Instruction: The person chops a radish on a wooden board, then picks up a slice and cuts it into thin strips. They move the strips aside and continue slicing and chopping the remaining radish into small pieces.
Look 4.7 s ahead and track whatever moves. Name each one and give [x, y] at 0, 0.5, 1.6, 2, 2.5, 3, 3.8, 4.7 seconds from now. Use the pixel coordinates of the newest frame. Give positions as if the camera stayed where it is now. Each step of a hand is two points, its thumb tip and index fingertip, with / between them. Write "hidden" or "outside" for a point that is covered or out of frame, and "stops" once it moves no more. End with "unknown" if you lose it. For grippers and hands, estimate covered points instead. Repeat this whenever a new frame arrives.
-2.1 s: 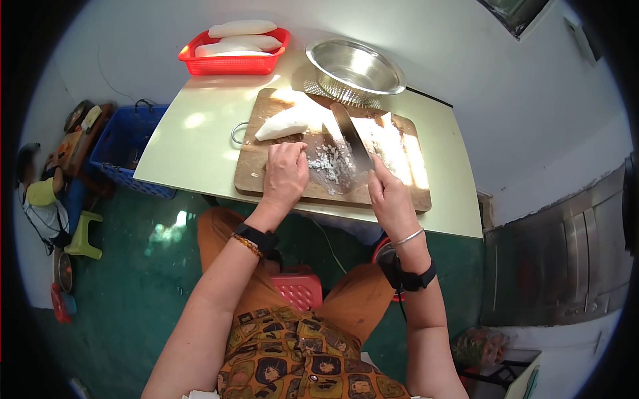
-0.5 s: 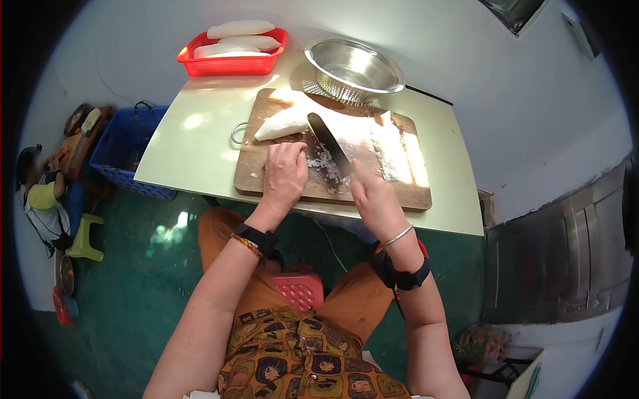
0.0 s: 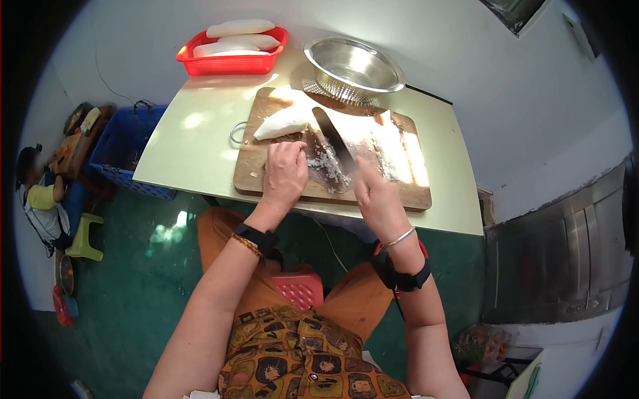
kitchen knife with teal handle: [337, 146] [336, 150] [346, 143] [351, 147] [364, 148] [383, 161] [358, 145] [398, 181]
small heap of minced radish: [326, 164] [326, 164] [341, 169] [343, 168] [349, 170] [349, 170] [351, 170] [348, 154]
right hand: [357, 176]/[359, 160] [355, 178]/[356, 162] [361, 168]/[358, 155] [368, 170]/[362, 156] [384, 174]/[377, 161] [392, 173]/[385, 159] [382, 173]/[368, 160] [418, 216]/[410, 201]

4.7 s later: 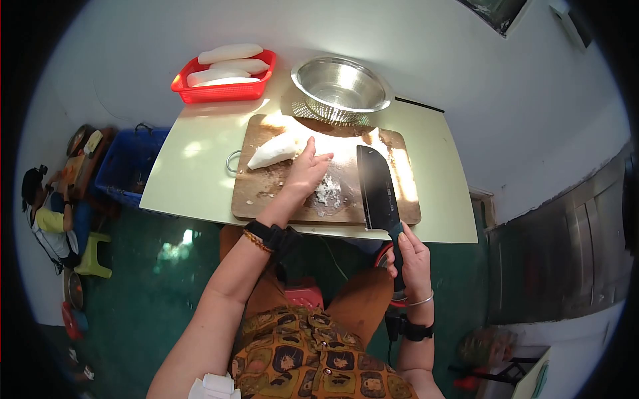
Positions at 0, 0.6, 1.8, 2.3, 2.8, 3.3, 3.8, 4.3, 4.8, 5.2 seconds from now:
kitchen knife with teal handle: [382, 202] [311, 221] [359, 188] [374, 183] [363, 189] [358, 180] [349, 174] [341, 177] stops
tapered peeled white radish piece: [275, 151] [275, 151] [275, 151] [275, 151] [281, 145] [310, 179] stops
small heap of minced radish: [327, 192] [327, 192] [375, 177] hidden hidden hidden hidden hidden hidden hidden
left hand: [328, 159]/[309, 141] [269, 148]/[270, 137] [280, 163]/[282, 152] [281, 160]/[279, 146] [294, 165]/[285, 135] [321, 184]/[316, 164] [318, 174]/[313, 167] stops
right hand: [401, 235]/[395, 220] [339, 248]/[335, 228] [372, 211]/[374, 201] [381, 212]/[382, 200] [373, 218]/[377, 202] [361, 217]/[361, 205] [352, 213]/[352, 202] [341, 222]/[347, 207] [343, 213]/[346, 212] [344, 211]/[347, 217]

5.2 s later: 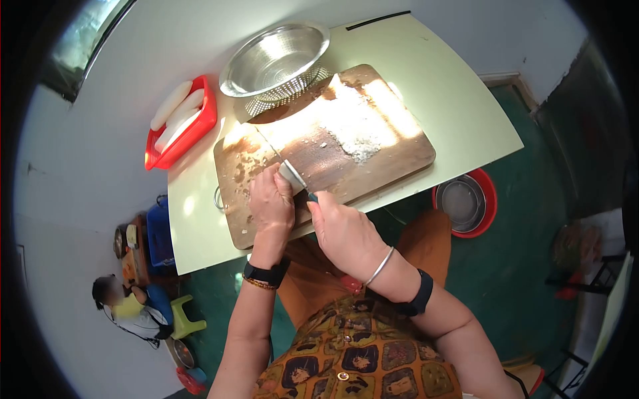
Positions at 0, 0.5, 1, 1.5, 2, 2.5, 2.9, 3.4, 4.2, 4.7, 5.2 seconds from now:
kitchen knife with teal handle: [288, 169] [289, 175] [293, 181] [277, 162] [279, 171] [282, 170] [279, 172] [280, 174] [280, 170] [281, 170] [314, 179]
tapered peeled white radish piece: [286, 179] [285, 177] [286, 177] [285, 177] [285, 177] [284, 178] [284, 177] [284, 177] [285, 178] [284, 177] [274, 189]
left hand: [280, 172]/[279, 167] [282, 174]/[278, 167] [283, 175]/[278, 171] [281, 175]/[277, 172] [281, 176]/[277, 175] [277, 174]/[276, 174] [277, 175]/[276, 174] [280, 175]/[276, 174] [282, 175]/[277, 175] [281, 175]/[278, 173] [277, 189]/[263, 176]
right hand: [312, 208]/[324, 209] [311, 208]/[323, 209] [311, 210]/[327, 214] [302, 189]/[312, 192] [306, 200]/[311, 199] [308, 200]/[312, 198] [306, 201]/[310, 199] [305, 202]/[316, 204] [302, 194]/[314, 198] [299, 192]/[314, 199] [339, 179]/[331, 197]

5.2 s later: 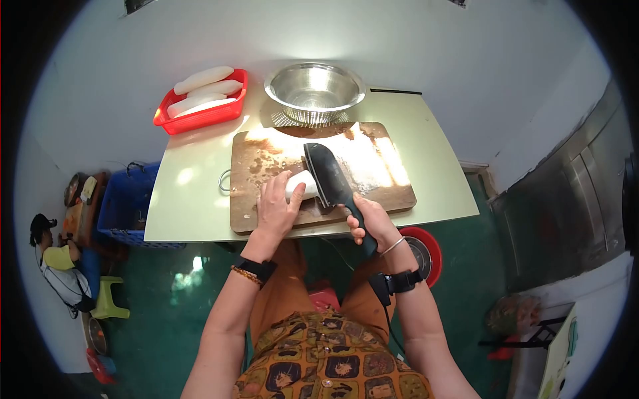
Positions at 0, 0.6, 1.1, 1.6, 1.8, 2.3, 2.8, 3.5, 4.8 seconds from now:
kitchen knife with teal handle: [335, 189] [341, 182] [350, 186] [342, 180] [342, 182] [339, 180] [339, 182] [343, 182] [359, 157]
tapered peeled white radish piece: [299, 186] [298, 187] [286, 171] [288, 162] [285, 167] [281, 165] [278, 169] [272, 175] [272, 175]
left hand: [301, 187]/[289, 173] [301, 201]/[284, 173] [287, 189]/[266, 166] [289, 187]/[270, 166] [286, 185]/[271, 168] [275, 190]/[267, 166] [283, 184]/[274, 170] [303, 193]/[306, 171] [334, 196]/[315, 160]
right hand: [356, 194]/[342, 207] [364, 202]/[344, 202] [367, 202]/[348, 201] [364, 197]/[343, 201] [364, 196]/[344, 199] [365, 196]/[345, 198] [361, 196]/[339, 203] [361, 194]/[340, 198] [373, 172]/[354, 172]

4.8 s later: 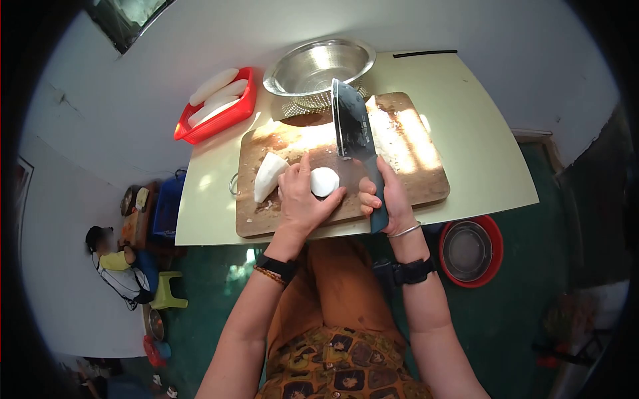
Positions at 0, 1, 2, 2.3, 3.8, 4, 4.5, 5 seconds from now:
kitchen knife with teal handle: [359, 141] [355, 143] [354, 143] [350, 144] [343, 185] [335, 188] stops
left hand: [339, 191]/[308, 153] [339, 190]/[329, 163] [337, 195]/[314, 154] [334, 195]/[313, 154] [325, 199]/[299, 156] [326, 198]/[309, 163] [327, 197]/[325, 179] [329, 197]/[327, 182]
right hand: [381, 158]/[355, 161] [377, 157]/[353, 164] [376, 158]/[352, 164] [373, 157]/[349, 164] [356, 219]/[360, 200] [353, 221]/[357, 198] [350, 237]/[355, 206] [348, 240]/[351, 208]

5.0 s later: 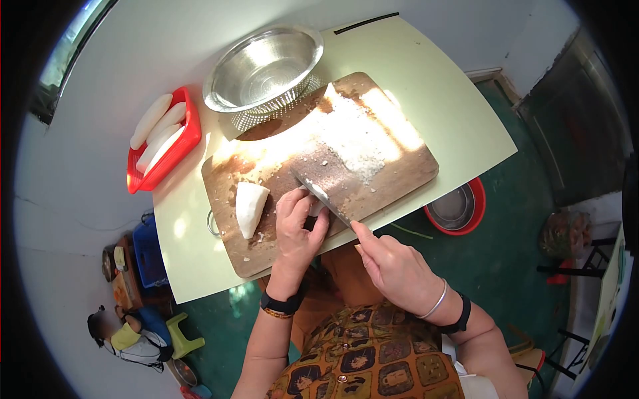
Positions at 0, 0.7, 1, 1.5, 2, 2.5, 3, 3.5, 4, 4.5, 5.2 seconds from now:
kitchen knife with teal handle: [330, 205] [326, 202] [325, 197] [328, 210] [331, 210] [323, 194] [324, 206] [316, 195] [316, 199] [321, 204] [307, 186]
right hand: [364, 255]/[358, 223] [358, 249]/[354, 219] [351, 229]/[348, 205] [358, 248]/[353, 222] [365, 257]/[359, 227] [353, 227]/[347, 207] [356, 237]/[348, 216] [344, 223]/[339, 203] [347, 227]/[339, 209] [353, 234]/[345, 215] [335, 213]/[329, 197]

